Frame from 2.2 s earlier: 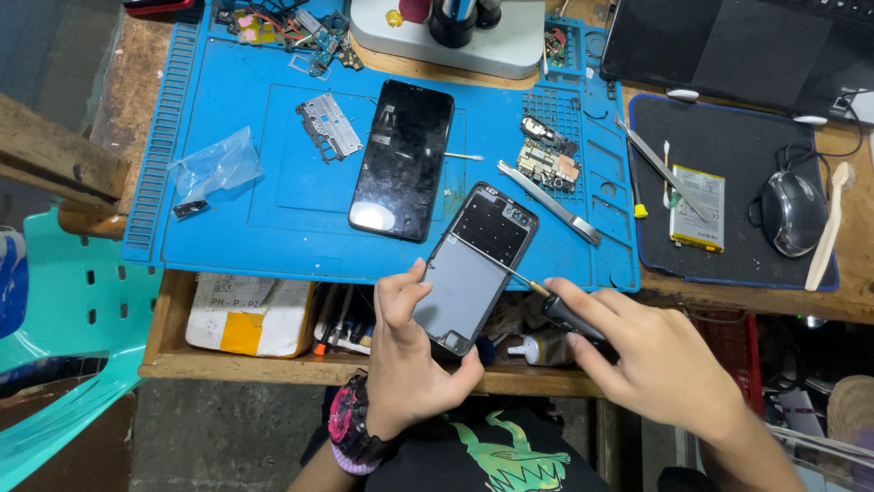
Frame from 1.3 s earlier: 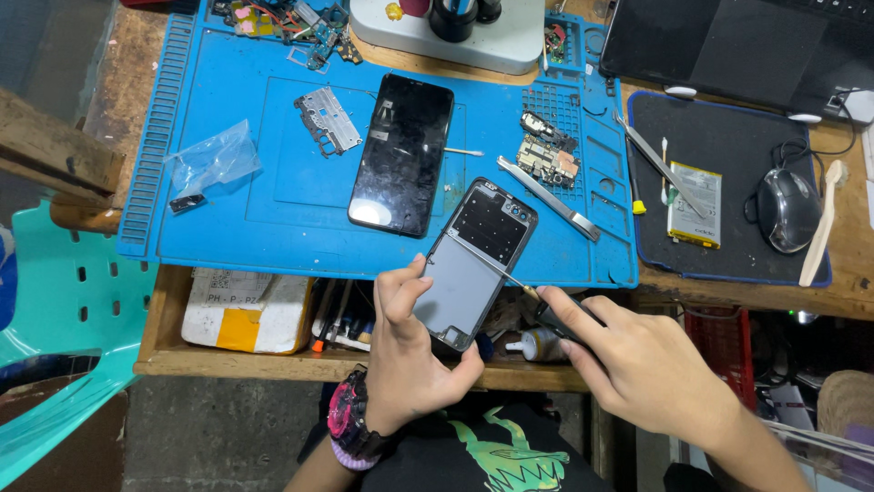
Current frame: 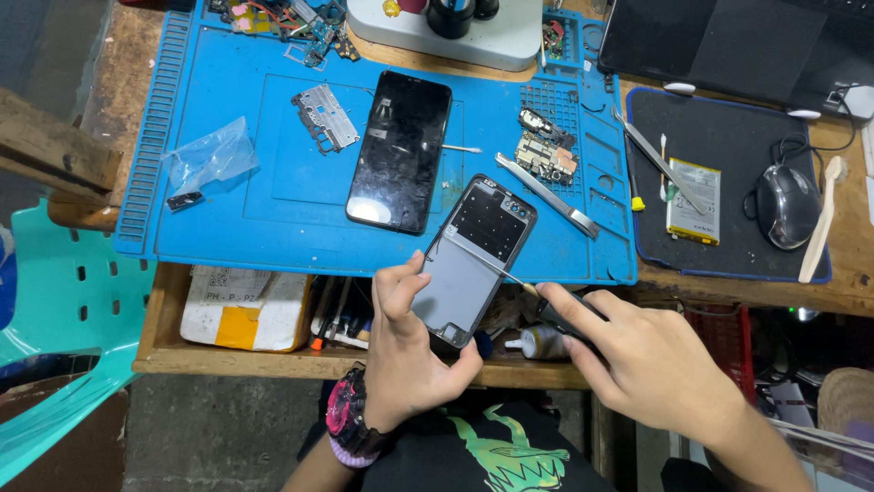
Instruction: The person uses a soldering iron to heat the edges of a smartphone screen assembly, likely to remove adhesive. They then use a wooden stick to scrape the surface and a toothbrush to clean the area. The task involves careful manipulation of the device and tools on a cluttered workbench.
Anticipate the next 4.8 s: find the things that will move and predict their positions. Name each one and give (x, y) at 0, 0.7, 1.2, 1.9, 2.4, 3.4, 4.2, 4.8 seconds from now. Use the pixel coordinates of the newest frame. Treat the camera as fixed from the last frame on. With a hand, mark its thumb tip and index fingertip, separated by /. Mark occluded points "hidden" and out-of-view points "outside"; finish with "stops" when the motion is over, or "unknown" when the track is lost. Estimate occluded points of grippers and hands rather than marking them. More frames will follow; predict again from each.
phone frame with gray and black inner panel: (471, 262) (471, 262) (471, 262) (471, 261) (496, 265) (525, 267) stops
black electric tool with long metal tip: (552, 312) (553, 316) (546, 324) (543, 326) (599, 330) (588, 250) stops
left hand: (468, 338)/(422, 273) (468, 337)/(422, 272) (470, 336)/(422, 272) (468, 337)/(421, 271) (481, 346)/(443, 284) (492, 251)/(502, 224) (486, 217)/(485, 222) (497, 244)/(503, 226)
right hand: (568, 348)/(542, 278) (568, 348)/(539, 281) (566, 355)/(534, 290) (565, 359)/(532, 294) (614, 364)/(593, 285) (560, 276)/(580, 221) stops

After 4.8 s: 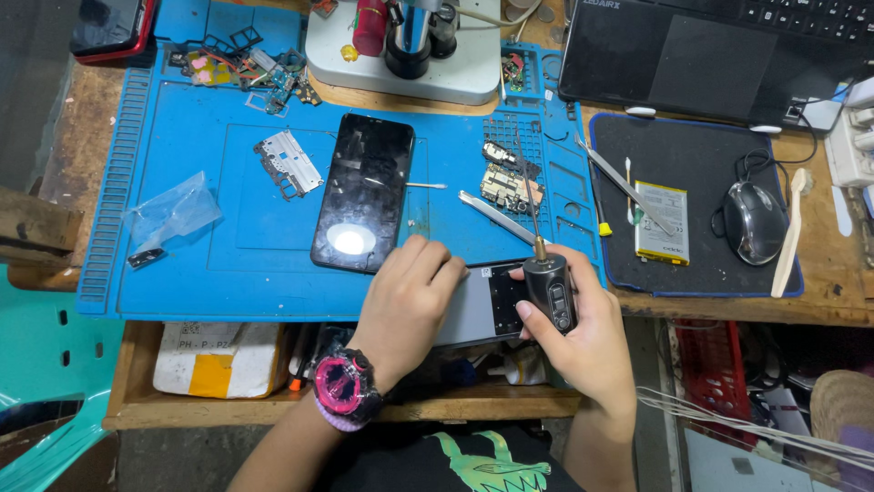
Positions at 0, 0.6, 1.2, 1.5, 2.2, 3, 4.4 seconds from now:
phone frame with gray and black inner panel: (478, 303) (475, 314) (473, 312) (469, 314) (465, 297) (463, 297) (456, 295)
black electric tool with long metal tip: (548, 280) (543, 281) (544, 281) (565, 279) (538, 381) (523, 380) (499, 391)
left hand: (455, 282)/(459, 264) (443, 253)/(429, 266) (427, 359)/(389, 276) (432, 370)/(380, 276) (443, 356)/(361, 299) (443, 361)/(365, 305) (441, 360)/(362, 297)
right hand: (522, 305)/(538, 254) (518, 308)/(535, 253) (555, 302)/(542, 246) (580, 299)/(560, 246) (550, 417)/(554, 345) (526, 411)/(525, 337) (512, 424)/(498, 345)

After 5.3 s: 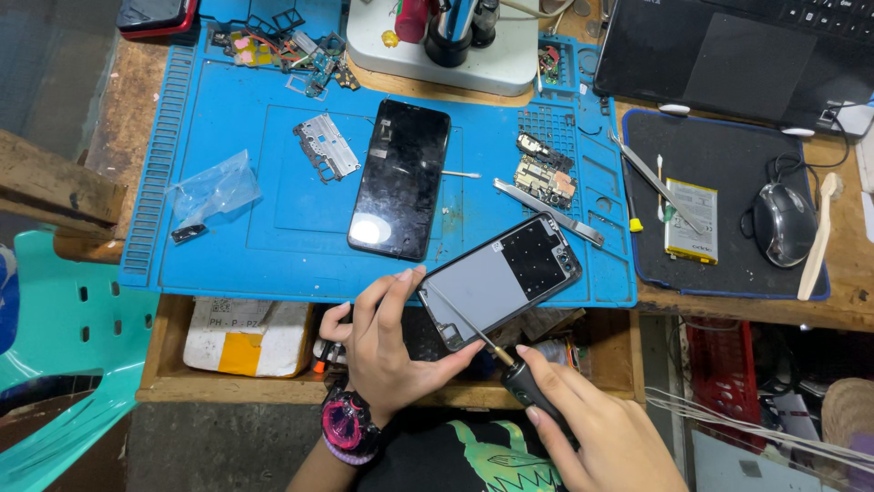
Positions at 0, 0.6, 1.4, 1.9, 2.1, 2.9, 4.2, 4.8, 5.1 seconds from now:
black electric tool with long metal tip: (526, 383) (553, 365) (563, 360) (539, 374) (534, 377) (537, 376) (521, 382) stops
right hand: (536, 414)/(522, 339) (556, 394)/(556, 319) (561, 387)/(569, 313) (550, 406)/(543, 329) (547, 409)/(539, 329) (547, 410)/(541, 329) (533, 417)/(523, 339) (528, 417)/(516, 342) (528, 417)/(515, 342)

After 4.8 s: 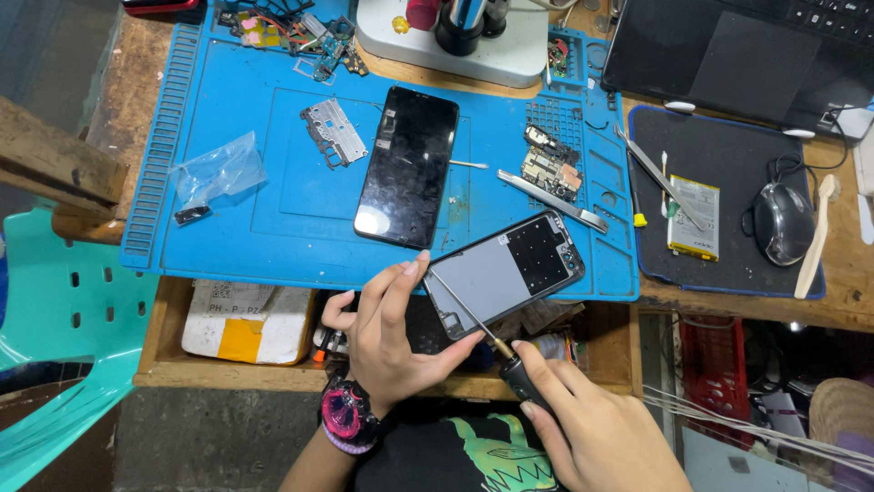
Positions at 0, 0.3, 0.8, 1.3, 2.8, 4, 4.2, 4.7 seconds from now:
black electric tool with long metal tip: (523, 379) (521, 379) (519, 381) (519, 382) (538, 369) (530, 371) stops
right hand: (532, 411)/(522, 336) (532, 412)/(520, 337) (532, 415)/(516, 340) (534, 419)/(516, 346) (541, 401)/(537, 322) (539, 402)/(529, 330) stops

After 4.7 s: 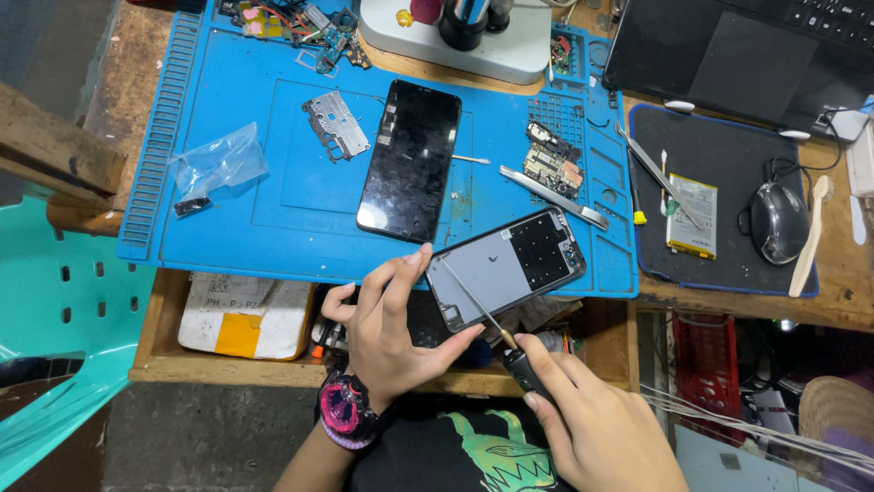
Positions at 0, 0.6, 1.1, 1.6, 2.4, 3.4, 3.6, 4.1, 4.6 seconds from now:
right hand: (533, 400)/(523, 326) (534, 399)/(523, 324) (537, 397)/(528, 321) (534, 399)/(523, 326) (534, 399)/(516, 330) (539, 412)/(521, 338) stops

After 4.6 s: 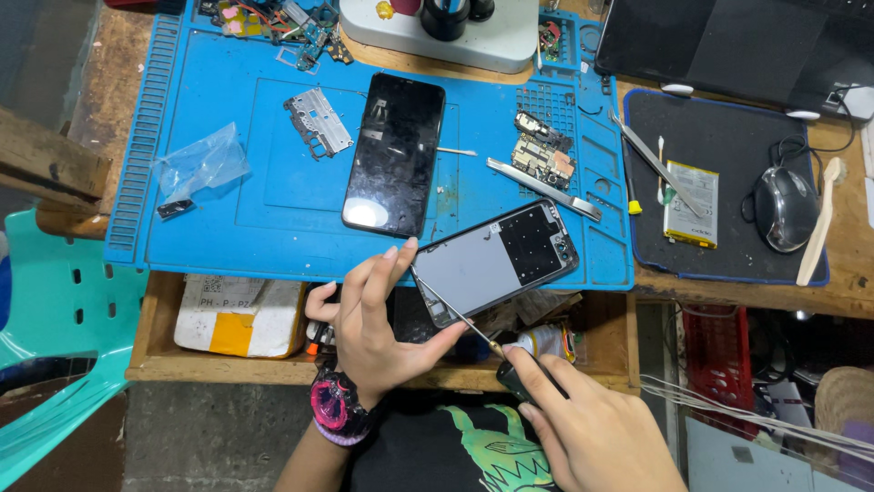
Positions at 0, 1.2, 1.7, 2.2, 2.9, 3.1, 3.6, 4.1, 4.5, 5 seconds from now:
black electric tool with long metal tip: (516, 379) (515, 378) (515, 380) (507, 370) (503, 365) (504, 365) (520, 359) (508, 362) stops
right hand: (530, 413)/(511, 338) (531, 419)/(510, 340) (529, 421)/(507, 343) (518, 407)/(499, 335) (509, 396)/(497, 326) (512, 396)/(503, 325) (524, 387)/(518, 314) (515, 393)/(507, 322) stops

